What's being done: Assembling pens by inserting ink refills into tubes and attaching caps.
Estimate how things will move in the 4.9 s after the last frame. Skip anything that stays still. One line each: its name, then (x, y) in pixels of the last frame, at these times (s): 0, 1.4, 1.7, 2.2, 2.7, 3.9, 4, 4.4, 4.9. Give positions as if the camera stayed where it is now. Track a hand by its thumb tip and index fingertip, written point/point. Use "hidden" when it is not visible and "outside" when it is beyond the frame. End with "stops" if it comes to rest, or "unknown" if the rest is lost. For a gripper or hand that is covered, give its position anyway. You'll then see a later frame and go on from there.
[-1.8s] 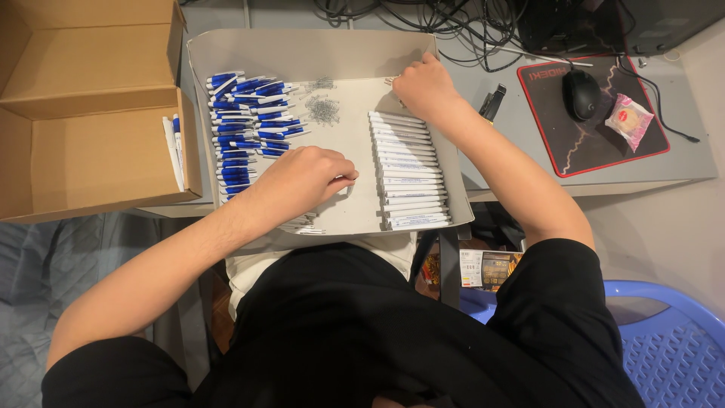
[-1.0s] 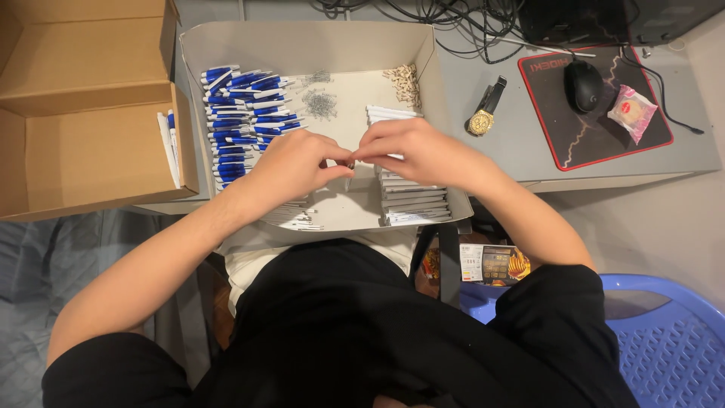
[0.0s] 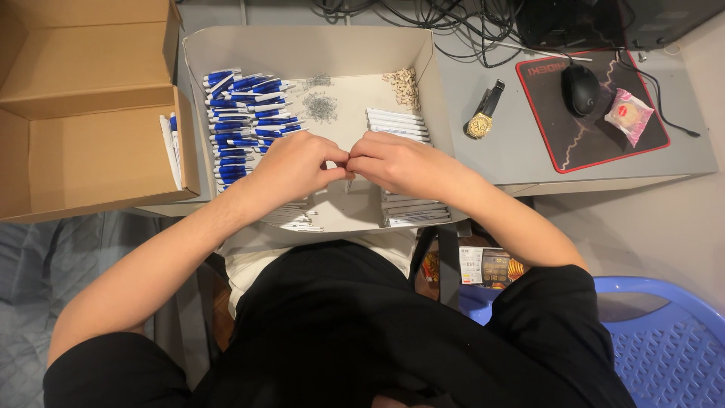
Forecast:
white pen barrel: (349, 180) (351, 168) (351, 170) (351, 156) (353, 155) (361, 161) stops
left hand: (346, 174)/(351, 173) (262, 151)/(268, 140) (264, 152)/(267, 142) (269, 143)/(273, 126) (267, 146)/(272, 134) (263, 140)/(266, 139) (264, 141)/(265, 140) (263, 139)/(267, 129) (261, 138)/(265, 126)
right hand: (355, 169)/(356, 172) (351, 169)/(340, 170) (350, 174)/(341, 173) (350, 161)/(346, 159) (351, 159)/(349, 160) (359, 165)/(361, 168) stops

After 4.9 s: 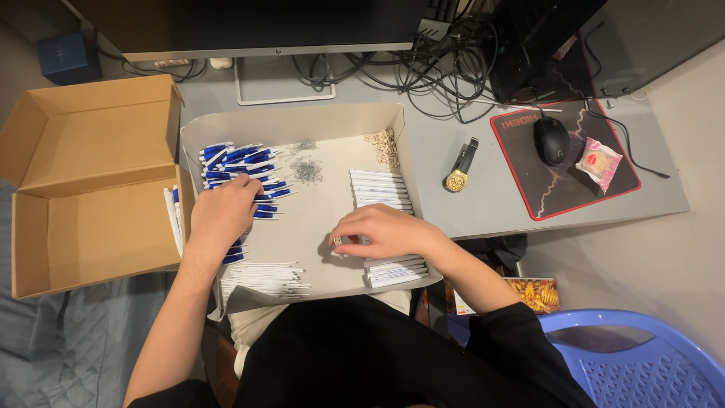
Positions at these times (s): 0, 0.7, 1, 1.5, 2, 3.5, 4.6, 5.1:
white pen barrel: (338, 245) (341, 250) (344, 238) (346, 224) (352, 216) (352, 221) (317, 225) (330, 223)
blue and white pen cap: hidden hidden hidden (266, 197) (303, 208) (316, 219) (260, 232) (281, 231)
left hand: (251, 207)/(255, 195) (245, 209)/(250, 199) (248, 208)/(250, 199) (261, 204)/(260, 196) (293, 211)/(296, 205) (314, 223)/(315, 218) (269, 235)/(276, 228) (288, 236)/(294, 229)
right hand: (334, 250)/(337, 249) (337, 254)/(336, 255) (342, 239)/(341, 237) (333, 232)/(339, 232) (339, 214)/(329, 218) (333, 222)/(322, 222) (352, 228)/(337, 208) (346, 227)/(339, 224)

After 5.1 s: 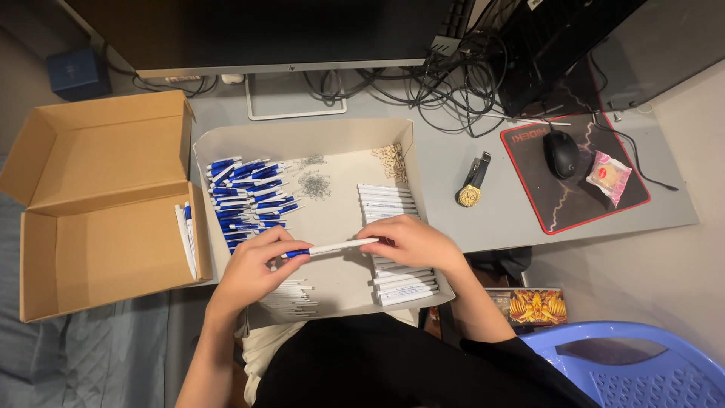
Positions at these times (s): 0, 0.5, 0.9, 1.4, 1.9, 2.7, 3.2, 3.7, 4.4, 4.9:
right hand: (364, 248)/(356, 244) (363, 246)/(354, 248) (361, 245)/(371, 258) (367, 250)/(357, 228) (375, 247)/(366, 239) (370, 245)/(374, 253) (371, 245)/(388, 259) (376, 248)/(374, 240) (374, 247)/(372, 245) (371, 242)/(376, 250)

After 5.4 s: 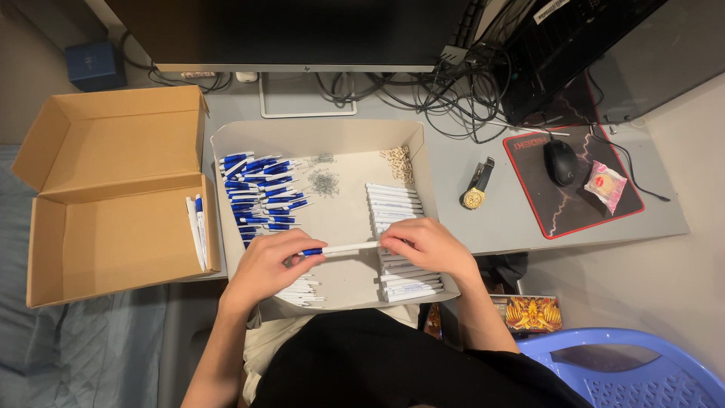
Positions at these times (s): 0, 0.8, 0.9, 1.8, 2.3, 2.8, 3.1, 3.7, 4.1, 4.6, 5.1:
white pen barrel: (357, 246) (358, 244) (358, 244) (357, 245) (356, 246) (353, 247) (355, 258) (360, 267) (366, 271) (370, 278) (371, 277)
blue and white pen cap: (310, 252) (309, 255) (309, 255) (309, 253) (311, 250) (303, 255) (303, 266) (311, 274) (320, 281) (330, 289) (323, 283)
left hand: (320, 257)/(326, 249) (314, 252)/(322, 258) (314, 252)/(321, 258) (318, 256)/(323, 251) (319, 259)/(325, 248) (309, 257)/(314, 252) (310, 270)/(318, 261) (317, 280)/(325, 270) (327, 286)/(332, 276) (339, 294)/(342, 284) (332, 286)/(337, 281)
right hand: (381, 238)/(390, 251) (388, 242)/(384, 236) (387, 243)/(384, 236) (384, 242)/(377, 240) (382, 240)/(394, 253) (385, 246)/(383, 243) (387, 253)/(387, 258) (385, 267)/(386, 265) (387, 269)/(393, 273) (396, 269)/(404, 282) (388, 276)/(395, 282)

